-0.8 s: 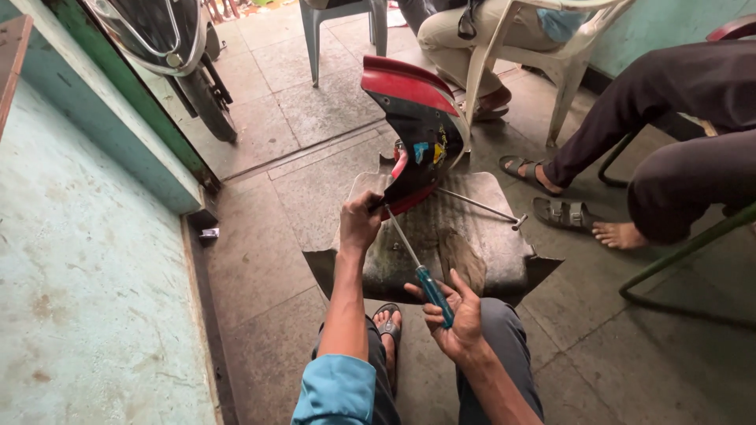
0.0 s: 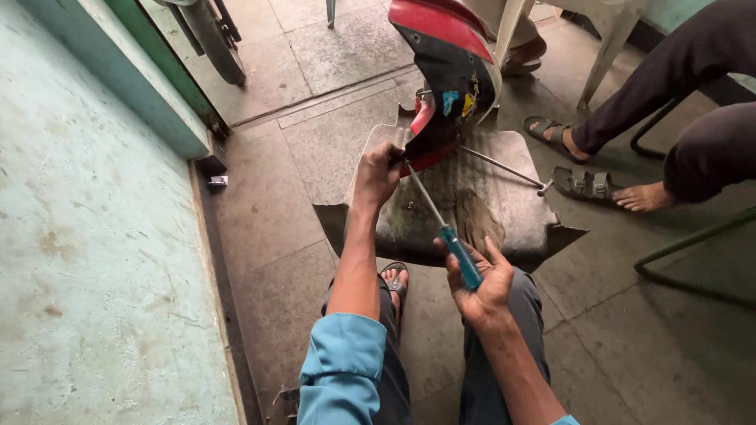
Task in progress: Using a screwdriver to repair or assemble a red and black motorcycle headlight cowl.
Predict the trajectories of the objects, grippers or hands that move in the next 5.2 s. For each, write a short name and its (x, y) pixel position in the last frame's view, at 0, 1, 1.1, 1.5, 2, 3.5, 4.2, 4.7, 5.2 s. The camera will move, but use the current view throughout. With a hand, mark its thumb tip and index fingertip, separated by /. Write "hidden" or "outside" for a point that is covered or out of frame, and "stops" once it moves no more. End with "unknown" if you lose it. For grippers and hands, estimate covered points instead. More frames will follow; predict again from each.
teal-handled screwdriver: (445, 229) (449, 229) (449, 227) (451, 228) (454, 223) (462, 225) (467, 216) (465, 216) (460, 216)
left hand: (400, 161)/(401, 152) (403, 158)/(405, 152) (404, 160)/(406, 153) (408, 160)/(406, 155) (411, 160)/(408, 153) (408, 163)/(408, 169) (409, 158)/(411, 152) stops
right hand: (490, 238)/(451, 235) (478, 241)/(469, 247) (468, 248)/(461, 237) (485, 243)/(469, 229) (462, 251)/(472, 232) (492, 237)/(490, 238) (483, 238)/(494, 226) (480, 236)/(489, 226) (495, 227)/(485, 227)

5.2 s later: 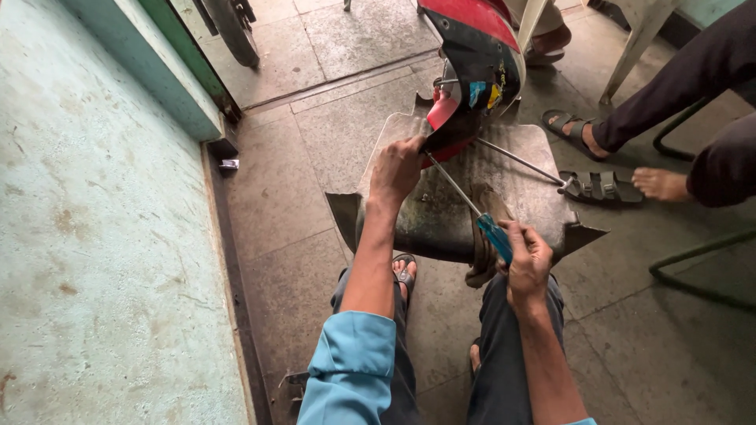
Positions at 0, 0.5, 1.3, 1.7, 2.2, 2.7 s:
teal-handled screwdriver: (476, 213) (480, 218) (557, 214) (473, 158) (469, 157) (488, 172)
red and black headlight cowl: (472, 73) (479, 80) (471, 95) (479, 68) (480, 66) (489, 86)
left hand: (419, 148)/(422, 144) (429, 155)/(435, 151) (425, 156)/(433, 156) (435, 162)/(438, 158) (438, 171)/(437, 163) (424, 150)/(441, 143)
right hand: (513, 225)/(501, 225) (491, 242)/(500, 227) (505, 229)/(515, 227) (443, 167)/(447, 167) (440, 166)/(445, 164) (466, 189)/(470, 188)

